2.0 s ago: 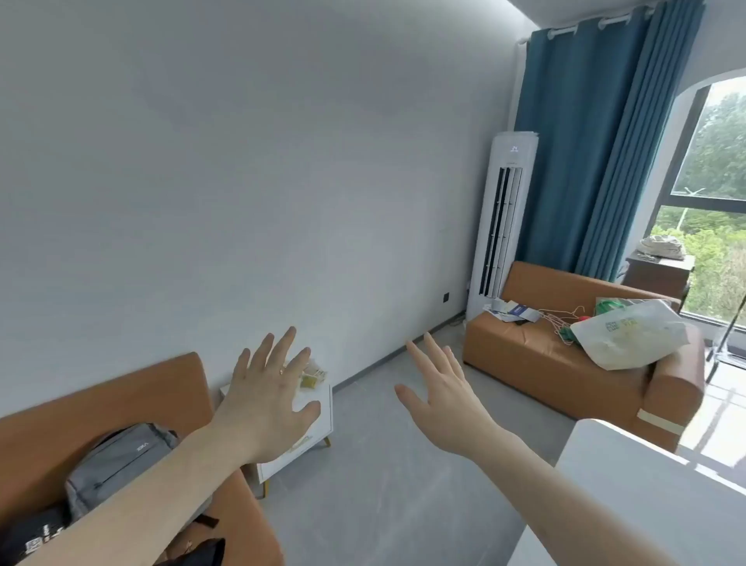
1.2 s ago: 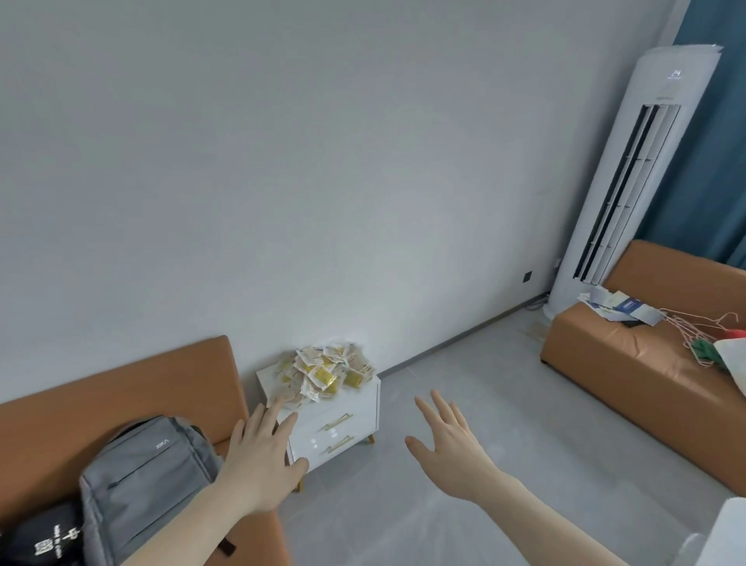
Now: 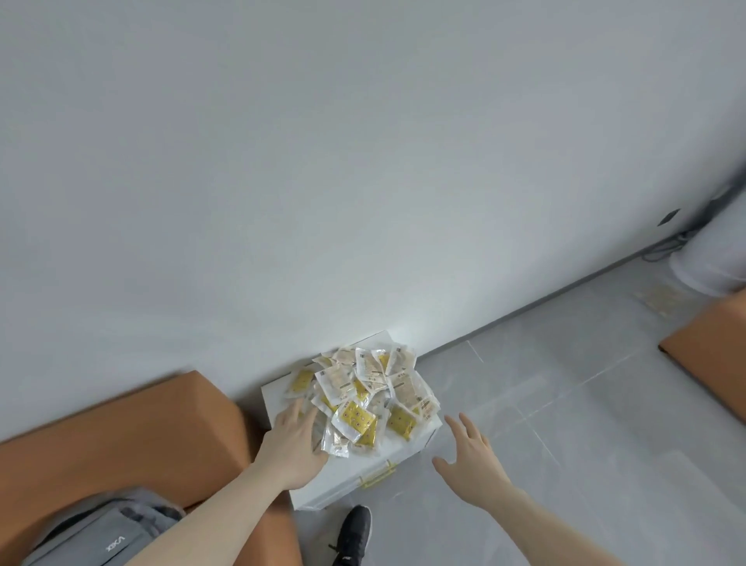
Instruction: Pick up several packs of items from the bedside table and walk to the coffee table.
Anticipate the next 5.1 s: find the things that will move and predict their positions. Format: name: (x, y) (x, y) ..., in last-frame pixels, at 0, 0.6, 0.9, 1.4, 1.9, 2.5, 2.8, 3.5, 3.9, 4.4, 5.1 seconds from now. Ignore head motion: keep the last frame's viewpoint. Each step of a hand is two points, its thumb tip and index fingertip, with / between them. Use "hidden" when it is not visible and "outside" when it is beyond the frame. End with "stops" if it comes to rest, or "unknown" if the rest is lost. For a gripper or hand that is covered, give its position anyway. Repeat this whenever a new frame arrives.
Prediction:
bunch of yellow and clear packets: (368, 369) (368, 369) (368, 369) (371, 371) (372, 377) (367, 376) (343, 376) (332, 389) (330, 393) (388, 427) outside
pair of yellow and clear packets: (408, 406) (408, 406) (408, 406) (401, 405) (402, 406) (400, 407) (400, 408) (401, 417) (427, 414) (467, 506) outside
left hand: (327, 449)/(322, 400) (327, 397)/(359, 359) (325, 389)/(362, 368) (349, 383)/(367, 369) (367, 387)/(376, 363) (343, 383)/(365, 373) (348, 365)/(351, 361) (327, 388)/(330, 383) (323, 390)/(328, 390) (374, 421)/(363, 419) outside
right hand: (435, 454)/(449, 414) (407, 413)/(412, 370) (404, 421)/(404, 375) (403, 407)/(401, 382) (404, 403)/(412, 377) (397, 406)/(408, 377) (403, 407)/(409, 379) (397, 419)/(405, 386) (429, 409)/(428, 404) (474, 508)/(475, 503) outside

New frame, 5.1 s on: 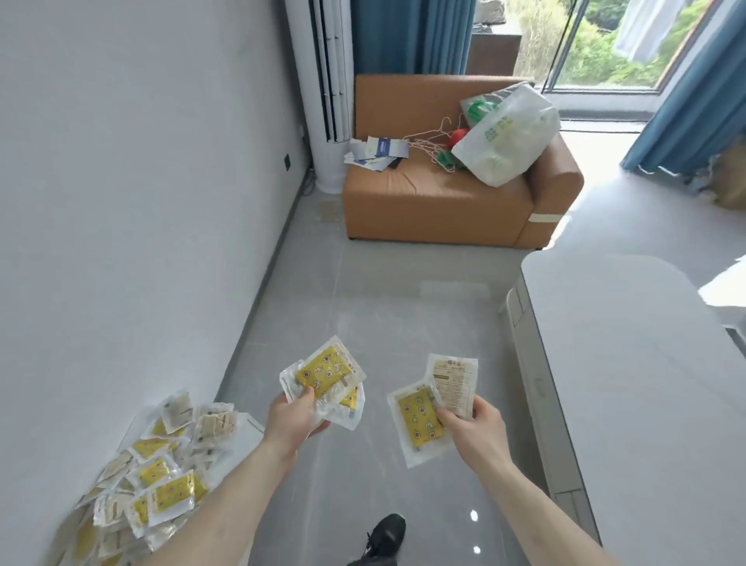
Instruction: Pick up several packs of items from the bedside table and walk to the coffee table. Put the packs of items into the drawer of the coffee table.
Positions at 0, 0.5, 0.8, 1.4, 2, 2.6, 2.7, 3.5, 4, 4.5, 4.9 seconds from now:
bunch of yellow and clear packets: (326, 380) (480, 296) (588, 308) outside outside outside outside outside outside outside outside
pair of yellow and clear packets: (434, 405) (589, 357) (718, 413) outside outside outside outside outside outside outside outside
left hand: (312, 392)/(323, 385) (465, 299)/(472, 297) (572, 310)/(582, 308) outside outside outside outside outside outside outside outside
right hand: (436, 405)/(439, 398) (589, 364)/(596, 358) (716, 423)/(728, 419) outside outside outside outside outside outside outside outside

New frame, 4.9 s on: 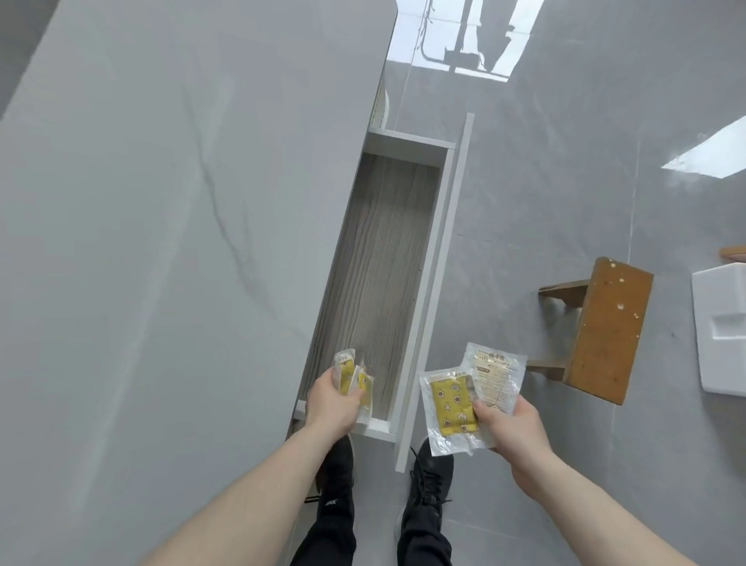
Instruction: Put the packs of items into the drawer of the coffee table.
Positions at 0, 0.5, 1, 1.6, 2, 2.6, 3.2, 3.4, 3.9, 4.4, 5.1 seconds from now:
bunch of yellow and clear packets: (352, 379) (364, 385) (371, 378) (374, 376) (370, 379) (287, 382) stops
pair of yellow and clear packets: (471, 394) (469, 403) (468, 384) (466, 381) (461, 375) (372, 346) (348, 371) (354, 362) (361, 379) (352, 392) (342, 389)
left hand: (362, 389)/(357, 376) (360, 398)/(355, 403) (375, 384)/(361, 381) (343, 376)/(351, 380) (357, 387)/(348, 377) (281, 381)/(269, 325) (278, 389)/(263, 326) stops
right hand: (472, 402)/(475, 390) (472, 410)/(475, 397) (471, 389)/(472, 376) (469, 385)/(471, 372) (465, 380)/(466, 366) (380, 351)/(381, 343) (362, 377)/(363, 371) (374, 361)/(374, 360) (359, 375)/(373, 365) (356, 415)/(382, 375) (366, 398)/(351, 380)

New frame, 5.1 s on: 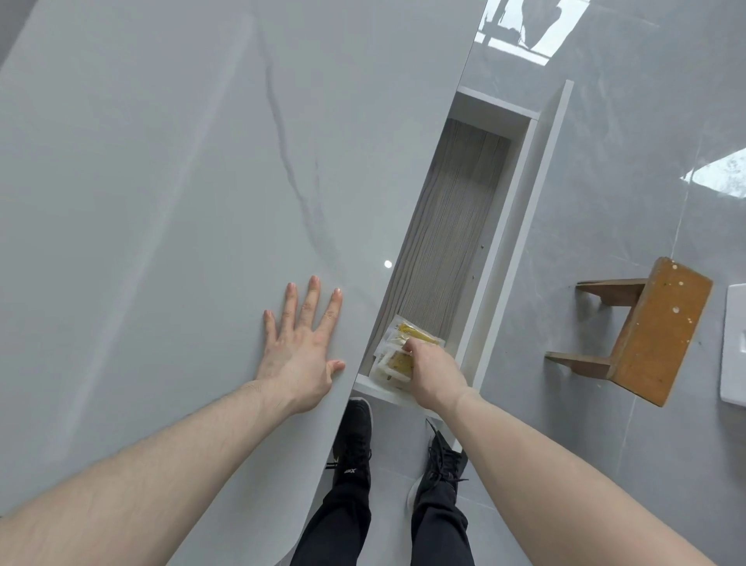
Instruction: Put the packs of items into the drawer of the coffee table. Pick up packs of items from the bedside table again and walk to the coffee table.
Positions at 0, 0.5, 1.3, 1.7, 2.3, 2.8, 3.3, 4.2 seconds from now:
right hand: (424, 375)/(406, 354) (454, 414)/(438, 363) unknown

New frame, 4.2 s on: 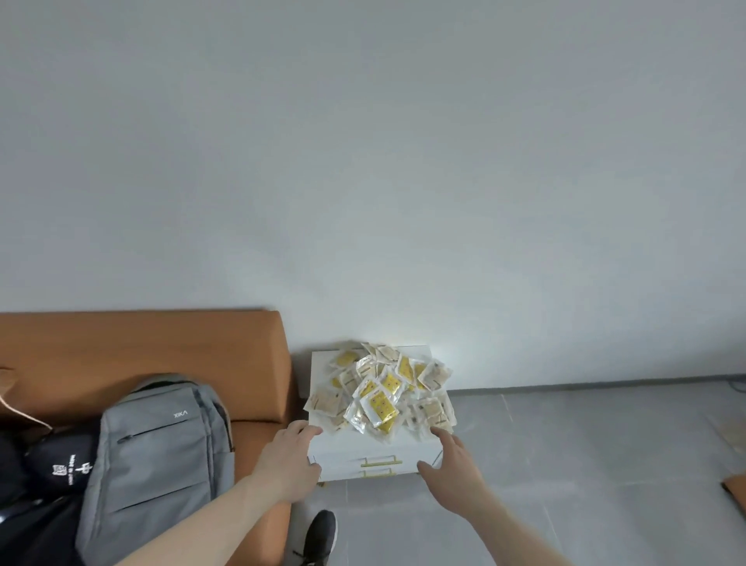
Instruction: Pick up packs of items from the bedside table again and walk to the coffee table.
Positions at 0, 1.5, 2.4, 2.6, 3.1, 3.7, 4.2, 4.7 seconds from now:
bunch of beige and yellow packets: (325, 404) (325, 404) (325, 405) (325, 411) (325, 420) (327, 423) (322, 425) (305, 415)
pair of yellow packets: (379, 406) (378, 401) (382, 408) (396, 411) (396, 432) (362, 417) (361, 424) (367, 427)
left hand: (314, 461)/(322, 425) (363, 393)/(360, 386) (326, 400)/(331, 389) (315, 407)/(324, 384) (326, 411)/(320, 399) (328, 409)/(327, 409) (327, 413)/(325, 408) (306, 402)/(308, 398)
right hand: (422, 463)/(433, 428) (373, 406)/(386, 387) (381, 409)/(391, 407) (388, 412)/(397, 416) (386, 434)/(391, 435) (359, 415)/(360, 415) (359, 418)/(361, 421) (369, 428)/(369, 425)

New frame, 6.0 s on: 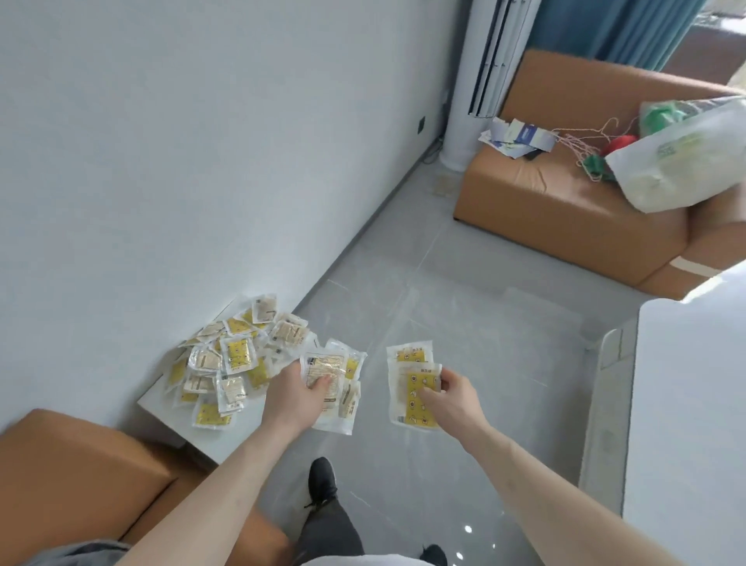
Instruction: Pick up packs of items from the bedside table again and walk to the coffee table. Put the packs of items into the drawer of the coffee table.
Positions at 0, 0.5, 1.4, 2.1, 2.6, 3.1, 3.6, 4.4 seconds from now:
bunch of beige and yellow packets: (333, 385) (476, 400) outside outside outside outside outside outside
pair of yellow packets: (414, 385) (561, 440) outside outside outside outside outside outside
left hand: (328, 376)/(317, 382) (477, 387)/(468, 386) outside outside outside outside outside outside
right hand: (429, 397)/(416, 386) (572, 456)/(569, 436) outside outside outside outside outside outside

